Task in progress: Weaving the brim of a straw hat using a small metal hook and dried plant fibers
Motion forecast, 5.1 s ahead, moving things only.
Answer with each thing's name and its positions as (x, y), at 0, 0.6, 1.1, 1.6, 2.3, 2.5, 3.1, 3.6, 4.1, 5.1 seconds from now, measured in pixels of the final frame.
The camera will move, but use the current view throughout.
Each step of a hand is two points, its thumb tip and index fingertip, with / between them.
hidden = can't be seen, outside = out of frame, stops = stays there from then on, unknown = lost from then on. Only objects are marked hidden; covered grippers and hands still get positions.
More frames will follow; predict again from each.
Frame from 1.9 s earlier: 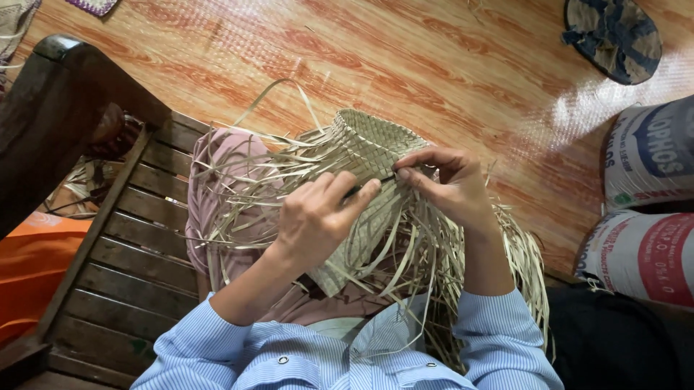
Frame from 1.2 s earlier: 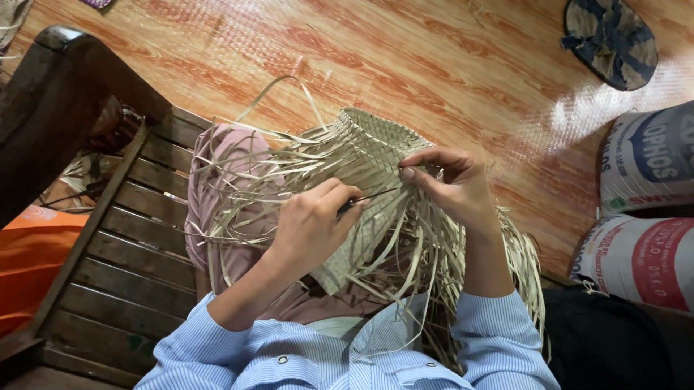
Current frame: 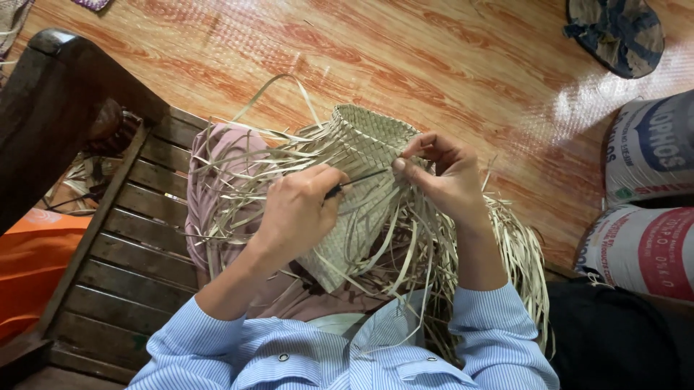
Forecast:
unfinished woven straw hat: (367, 193) (359, 187) (360, 188) (342, 180) (347, 179) (349, 180) (354, 183) stops
small black-handled metal hook: (347, 185) (345, 176) (337, 179) (308, 171) (340, 174) (344, 173) (355, 164) (368, 159) hidden hidden
left hand: (337, 198)/(344, 189) (347, 187)/(344, 177) (357, 182)/(348, 175) (324, 175)/(320, 167) (318, 204)/(341, 175) (317, 206)/(342, 176) (339, 179)/(351, 169) (363, 163)/(367, 135) (380, 155)/(366, 135) (320, 177)/(327, 166)
right hand: (388, 169)/(398, 153) (384, 153)/(407, 127) (377, 146)/(382, 141) (379, 151)/(371, 146) (368, 154)/(369, 165) (368, 156)/(368, 167) (391, 151)/(377, 160) (385, 151)/(386, 131) (388, 179)/(415, 175) (388, 153)/(386, 137)

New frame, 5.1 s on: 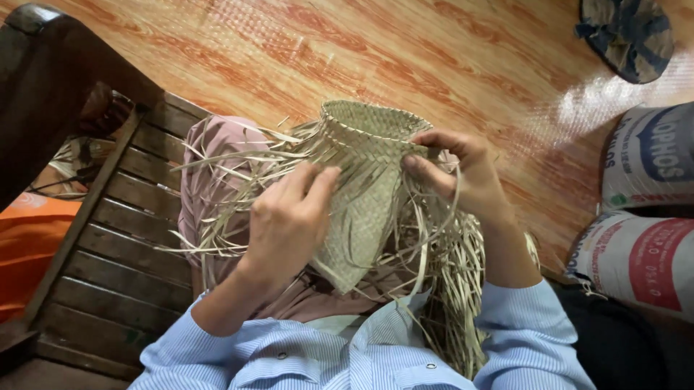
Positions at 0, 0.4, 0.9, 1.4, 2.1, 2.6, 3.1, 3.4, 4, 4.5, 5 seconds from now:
unfinished woven straw hat: (367, 193) (371, 195) (374, 198) (371, 196) (372, 197) (371, 194) (376, 198) (379, 202) (383, 206) stops
small black-handled metal hook: hidden (376, 180) (386, 180) (383, 181) (382, 179) (382, 175) (369, 188) (377, 192) (349, 195) stops
left hand: (329, 187)/(337, 176) (352, 197)/(375, 185) (366, 192)/(379, 189) (360, 192)/(376, 190) (365, 191)/(381, 186) (369, 183)/(377, 182) (372, 185)/(370, 185) (378, 190)/(376, 193) (388, 197)/(373, 200) (388, 198)/(377, 197) (394, 202)/(376, 203)
right hand: (402, 163)/(401, 147) (404, 170)/(404, 152) (400, 172)/(403, 152) (400, 169)/(403, 149) (400, 171)/(403, 151) (399, 168)/(401, 145) (389, 203)/(394, 167) (390, 198)/(396, 182) (386, 212)/(405, 193) (403, 207)/(403, 210) (400, 206)/(410, 208)

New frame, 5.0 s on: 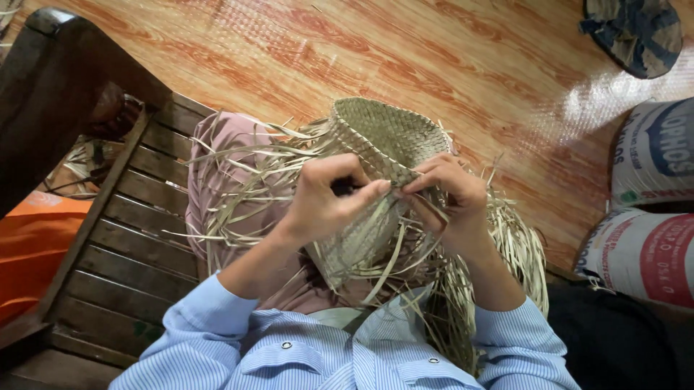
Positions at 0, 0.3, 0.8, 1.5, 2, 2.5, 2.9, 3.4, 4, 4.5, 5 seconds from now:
unfinished woven straw hat: (377, 195) (374, 195) (371, 194) (362, 197) (359, 201) (358, 201) (357, 201) (358, 201) (358, 203) (362, 196) (364, 198)
small black-handled metal hook: (347, 185) (368, 182) (364, 181) (346, 188) (349, 193) (349, 195) (320, 189) (270, 184) (271, 190) (307, 220) (346, 200)
left hand: (387, 188)/(370, 189) (381, 181)/(368, 180) (383, 183)/(363, 191) (379, 186)/(364, 192) (379, 186)/(358, 203) (376, 188)/(356, 205) (376, 186)/(353, 193) (377, 191)/(343, 190) (379, 183)/(350, 187) (348, 141)/(322, 192) (384, 173)/(391, 170)
right hand: (392, 191)/(402, 193) (394, 186)/(402, 190) (392, 182)/(402, 185) (393, 185)/(404, 184) (397, 192)/(405, 191) (398, 194)/(406, 191) (397, 191)/(404, 191) (389, 185)/(399, 189) (387, 185)/(394, 188) (387, 179)/(399, 183) (395, 174)/(404, 173)

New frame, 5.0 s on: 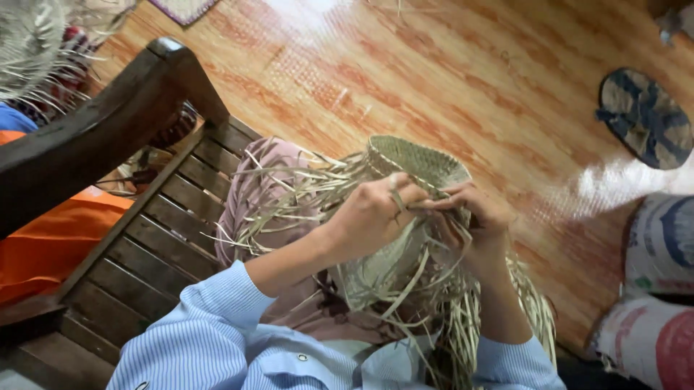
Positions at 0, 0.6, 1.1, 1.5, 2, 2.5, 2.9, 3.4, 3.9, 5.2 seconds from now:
unfinished woven straw hat: (397, 225) (399, 215) (398, 203) (398, 203) (401, 225) (398, 216) (397, 218) (401, 221) (404, 217) (396, 222)
small black-handled metal hook: (387, 220) (432, 205) (465, 232) (443, 214) (418, 194) (394, 174) (408, 196) (411, 201) (411, 199) (417, 187)
left hand: (419, 206)/(425, 204) (459, 136)/(482, 143) (520, 221)/(531, 215) (433, 285)/(434, 277) (438, 203)/(425, 183) (399, 178)/(392, 179) (381, 212)/(406, 200) (383, 211)/(408, 206) (410, 202)/(417, 185) (425, 189)/(420, 159)
right hand: (427, 209)/(435, 209) (433, 218)/(455, 195) (536, 208)/(545, 206) (625, 223)/(620, 227) (440, 233)/(461, 196) (432, 192)/(438, 169) (423, 191)/(433, 179) (430, 196)/(440, 187) (446, 197)/(478, 186) (625, 330)/(609, 330)

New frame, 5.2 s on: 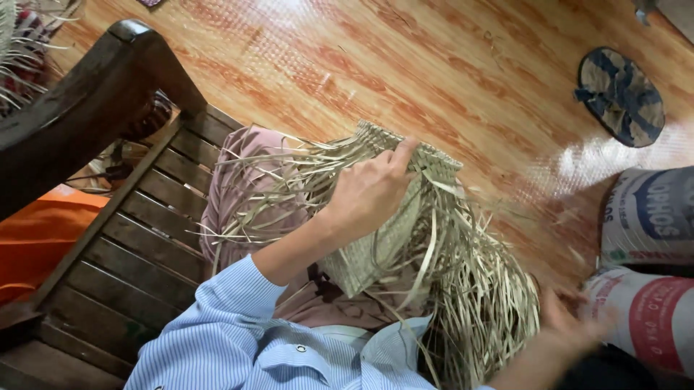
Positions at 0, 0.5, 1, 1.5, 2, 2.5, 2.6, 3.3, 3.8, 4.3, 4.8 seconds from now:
left hand: (419, 176)/(412, 145) (403, 184)/(417, 148) (411, 182)/(419, 151) (417, 173)/(409, 146) (424, 178)/(413, 152) (404, 184)/(415, 150) (406, 186)/(417, 149) (395, 182)/(415, 140) (389, 185)/(412, 143) (366, 185)/(411, 148) (383, 171)/(409, 154)
right hand: (608, 303)/(593, 304) (435, 213)/(443, 193) (460, 189)/(461, 184) (550, 239)/(550, 237) (678, 218)/(668, 213) (479, 188)/(477, 180) (464, 181)/(463, 173) (441, 177)/(441, 174) (441, 183)/(441, 178) (443, 178)/(441, 171) (438, 182)/(433, 173)

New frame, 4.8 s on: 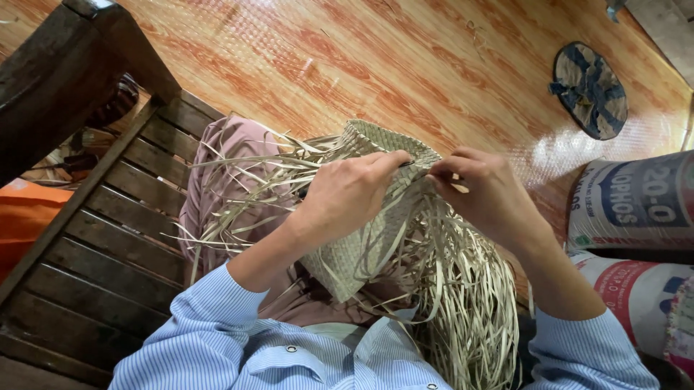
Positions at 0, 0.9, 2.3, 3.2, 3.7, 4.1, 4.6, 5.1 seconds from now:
unfinished woven straw hat: (380, 208) (389, 207) (392, 205) (387, 204) (383, 207) (370, 211) (371, 217) (370, 224)
small black-handled metal hook: (406, 165) (403, 187) (400, 193) (394, 190) (398, 182) (393, 167) (402, 169) (401, 172)
left hand: (382, 173)/(408, 156) (373, 207)/(397, 192) (390, 196)/(416, 188) (381, 199)/(408, 185) (379, 195)/(398, 187) (402, 178)/(413, 154) (403, 188)/(398, 187) (401, 197)/(394, 195)
right hand: (435, 184)/(430, 174) (414, 176)/(417, 175) (448, 191)/(450, 186) (437, 185)/(433, 177) (429, 176)/(427, 171) (419, 185)/(421, 181) (420, 186)/(422, 182) (413, 202)/(419, 200)

